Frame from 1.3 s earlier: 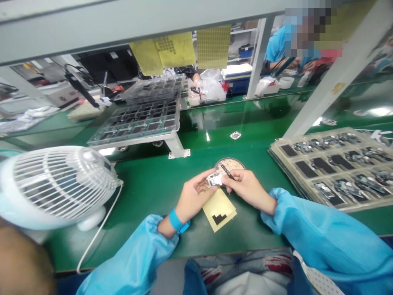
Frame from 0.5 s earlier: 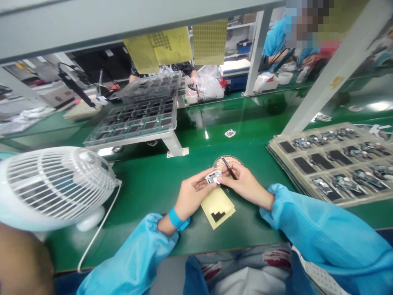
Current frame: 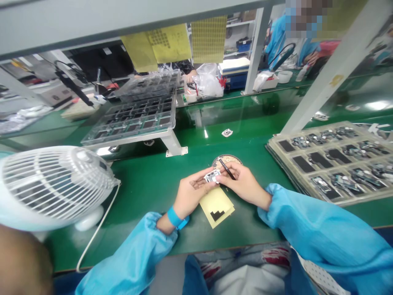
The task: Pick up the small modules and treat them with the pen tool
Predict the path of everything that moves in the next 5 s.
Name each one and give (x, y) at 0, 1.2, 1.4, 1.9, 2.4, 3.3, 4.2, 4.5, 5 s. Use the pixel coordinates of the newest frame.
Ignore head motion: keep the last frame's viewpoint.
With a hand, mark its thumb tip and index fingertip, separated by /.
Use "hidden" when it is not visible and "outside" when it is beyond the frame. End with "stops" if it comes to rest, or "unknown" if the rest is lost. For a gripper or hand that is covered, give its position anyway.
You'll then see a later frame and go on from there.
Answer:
black pen-like tweezers: (227, 170) (226, 171) (223, 175) (224, 172) (228, 169) (223, 177) (233, 160) (242, 150) (230, 174)
small white module: (212, 175) (212, 176) (214, 178) (214, 179) (214, 179) (211, 181) (201, 149) (196, 147) (185, 142)
small white module: (227, 132) (227, 132) (227, 132) (227, 132) (227, 132) (227, 132) (227, 132) (211, 133) (210, 161)
left hand: (216, 185)/(213, 169) (213, 182)/(215, 171) (216, 185)/(216, 174) (218, 184)/(217, 178) (216, 183)/(216, 176) (212, 185)/(217, 179) (199, 151)/(200, 144) (209, 137)/(202, 133) (210, 158)/(209, 154)
right hand: (216, 179)/(220, 172) (215, 181)/(217, 172) (212, 183)/(218, 180) (211, 180)/(221, 182) (217, 175)/(219, 174) (217, 183)/(217, 182) (229, 163)/(228, 164) (237, 154)/(239, 163) (221, 189)/(222, 183)

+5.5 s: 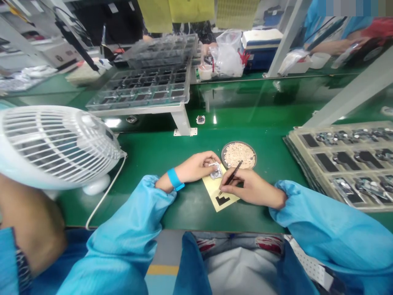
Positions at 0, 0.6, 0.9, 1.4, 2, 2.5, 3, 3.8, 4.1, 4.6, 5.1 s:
black pen-like tweezers: (232, 176) (232, 174) (231, 175) (248, 159) (244, 163) (242, 162) (245, 162) (239, 166) (241, 170) (247, 161) (244, 161)
right hand: (222, 190)/(222, 185) (223, 189)/(223, 183) (222, 191)/(222, 185) (230, 170)/(233, 166) (229, 168)/(228, 165) (228, 168)/(226, 164) (231, 167)/(228, 165) (227, 169)/(224, 167) (229, 172)/(224, 171) (230, 168)/(229, 164) (230, 168)/(231, 165)

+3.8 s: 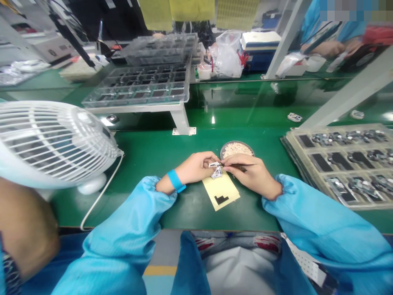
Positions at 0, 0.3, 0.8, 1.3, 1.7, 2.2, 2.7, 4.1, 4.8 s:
black pen-like tweezers: (238, 166) (240, 170) (246, 161) (243, 161) (243, 161) (245, 160) (309, 184) outside (261, 145)
small white module: (216, 170) (216, 170) (216, 169) (216, 168) (217, 169) (217, 168) (216, 170) (218, 168) (216, 159)
left hand: (216, 171)/(221, 165) (216, 172)/(220, 165) (218, 168)/(222, 163) (218, 166)/(222, 160) (218, 166)/(222, 161) (218, 167)/(221, 161) (217, 169)/(221, 163) (224, 162)/(222, 160) (216, 150)/(220, 152)
right hand: (227, 169)/(224, 167) (229, 172)/(223, 170) (229, 168)/(229, 164) (229, 168)/(230, 165) (229, 169)/(229, 167) (233, 168)/(234, 167) (305, 177)/(294, 189) (366, 138)/(386, 136) (240, 150)/(240, 149)

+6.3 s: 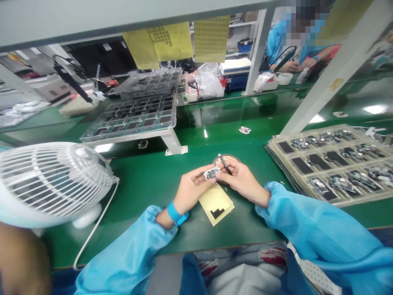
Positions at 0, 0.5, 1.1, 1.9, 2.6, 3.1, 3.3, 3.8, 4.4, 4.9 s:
black pen-like tweezers: (225, 166) (226, 167) (225, 169) (231, 162) (245, 151) (219, 186) (219, 188) (220, 186) (238, 168) (235, 171)
small white module: (212, 173) (215, 174) (211, 176) (205, 160) (196, 130) stops
small white module: (244, 129) (244, 129) (244, 129) (244, 129) (235, 130) (207, 178) (205, 185) (203, 185) (204, 183) (206, 183)
left hand: (216, 181)/(215, 165) (220, 180)/(220, 175) (215, 180)/(217, 174) (206, 162)/(206, 155) (237, 134)/(229, 130) (211, 178)/(209, 167) (215, 178)/(211, 174) stops
right hand: (216, 174)/(217, 168) (212, 176)/(221, 176) (218, 175)/(218, 175) (228, 166)/(224, 165) (237, 148)/(239, 160) (212, 201)/(213, 197) (213, 201)/(215, 198) (214, 197)/(216, 193) (226, 174)/(224, 172) (223, 177)/(219, 176)

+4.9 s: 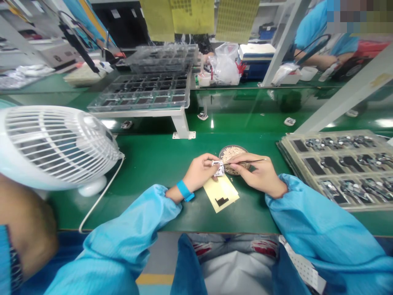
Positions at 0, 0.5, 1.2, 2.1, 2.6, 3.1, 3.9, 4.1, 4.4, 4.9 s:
black pen-like tweezers: (247, 161) (244, 168) (245, 172) (251, 157) (252, 154) (348, 134) (265, 146) (238, 157) stops
small white module: (219, 168) (219, 167) (220, 166) (221, 164) (213, 158) (215, 167) (215, 166) (218, 161) stops
small dark circuit board: hidden hidden hidden hidden hidden (336, 140) (248, 150) (222, 159) stops
left hand: (223, 165)/(219, 163) (224, 164)/(219, 161) (224, 164)/(220, 161) (222, 159)/(222, 156) (217, 158)/(213, 152) (223, 166)/(219, 161) (220, 159)/(221, 161) (215, 159)/(221, 154) (215, 162)/(221, 153) (226, 170)/(223, 154)
right hand: (233, 166)/(229, 164) (233, 171)/(228, 167) (233, 173)/(229, 171) (234, 164)/(240, 158) (246, 157)/(242, 161) (343, 142)/(341, 138) (254, 151)/(251, 149) (228, 161)/(228, 166) (227, 163)/(229, 170) (229, 161)/(233, 172)

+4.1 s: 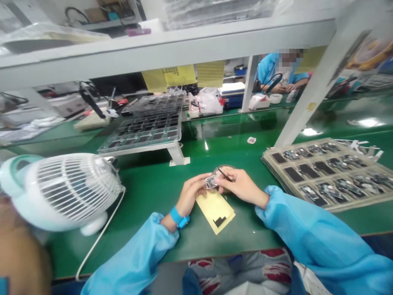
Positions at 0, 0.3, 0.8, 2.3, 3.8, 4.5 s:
black pen-like tweezers: (225, 175) (225, 177) (226, 176) (224, 177) (240, 165) (226, 186)
small white module: (211, 182) (212, 181) (213, 181) (214, 184) (196, 147) (196, 147)
small white module: (251, 140) (251, 140) (251, 140) (251, 140) (236, 142) (226, 154)
left hand: (207, 180)/(212, 175) (207, 183)/(212, 174) (217, 189)/(214, 174) (217, 187)/(217, 180) (235, 146)/(227, 140) (221, 162)/(218, 155)
right hand: (216, 180)/(219, 185) (216, 182)/(220, 188) (218, 180)/(224, 190) (213, 183)/(218, 183) (235, 163)/(245, 174) (221, 191)/(222, 191)

